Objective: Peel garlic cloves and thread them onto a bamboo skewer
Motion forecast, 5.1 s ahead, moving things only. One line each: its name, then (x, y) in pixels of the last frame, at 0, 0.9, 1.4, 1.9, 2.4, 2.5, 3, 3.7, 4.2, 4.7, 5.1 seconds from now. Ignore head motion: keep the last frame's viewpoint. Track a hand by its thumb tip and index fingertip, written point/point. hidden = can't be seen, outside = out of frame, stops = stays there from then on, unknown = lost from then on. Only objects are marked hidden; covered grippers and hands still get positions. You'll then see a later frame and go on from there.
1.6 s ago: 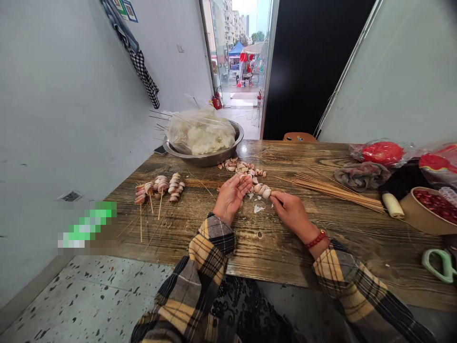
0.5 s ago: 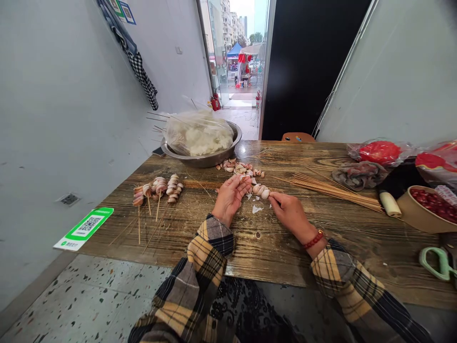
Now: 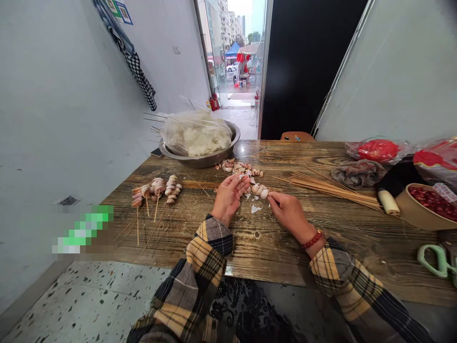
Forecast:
bamboo skewer of garlic cloves: (261, 191) (260, 192) (260, 192) (257, 191) (259, 192) (260, 192) (258, 187) (268, 176) (266, 178) (256, 187) (256, 188)
left hand: (241, 176)/(241, 176) (243, 176)/(238, 176) (246, 177)/(241, 178) (240, 174)/(250, 181) (245, 177)/(253, 183) (248, 178)/(256, 184) (245, 174)/(258, 181) (251, 185)/(247, 193) (253, 205)/(251, 207) (236, 176)/(238, 179) (237, 176)/(239, 177)
right hand: (269, 198)/(268, 205) (268, 200)/(267, 206) (268, 199)/(265, 205) (266, 199)/(262, 201) (268, 200)/(265, 203) (268, 200)/(264, 205) (267, 195)/(264, 202) (280, 188)/(275, 187) (277, 189)/(272, 189) (270, 197)/(264, 196) (269, 197)/(262, 195)

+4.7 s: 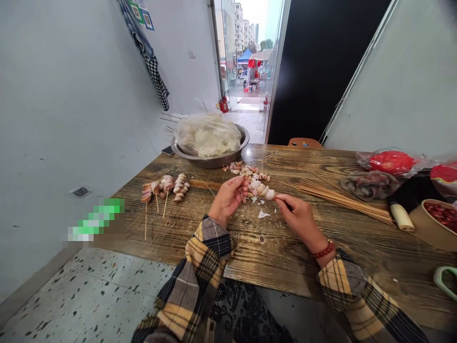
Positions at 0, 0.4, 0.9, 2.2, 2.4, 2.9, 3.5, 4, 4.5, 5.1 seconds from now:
left hand: (245, 179)/(247, 181) (246, 178)/(248, 180) (244, 177)/(248, 178) (245, 177)/(248, 179) (246, 178)/(248, 179) (249, 179)/(250, 180) (255, 183)/(253, 187) (247, 177)/(251, 181) (250, 179)/(252, 182) (253, 180)/(255, 184)

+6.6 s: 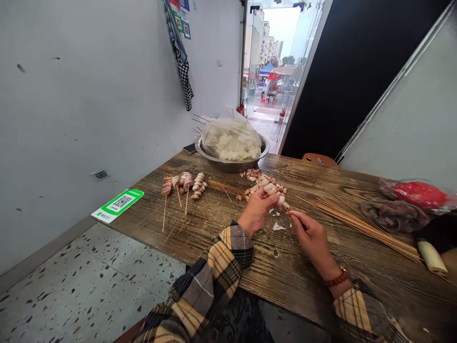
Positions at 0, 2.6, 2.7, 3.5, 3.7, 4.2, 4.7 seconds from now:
bamboo skewer of garlic cloves: (277, 196) (201, 193) stops
right hand: (292, 218)/(286, 214) (243, 182)/(246, 190) (262, 181)/(265, 192) (305, 200)/(303, 196) (304, 201)/(304, 203) (302, 204)/(305, 204) (308, 198)/(305, 201)

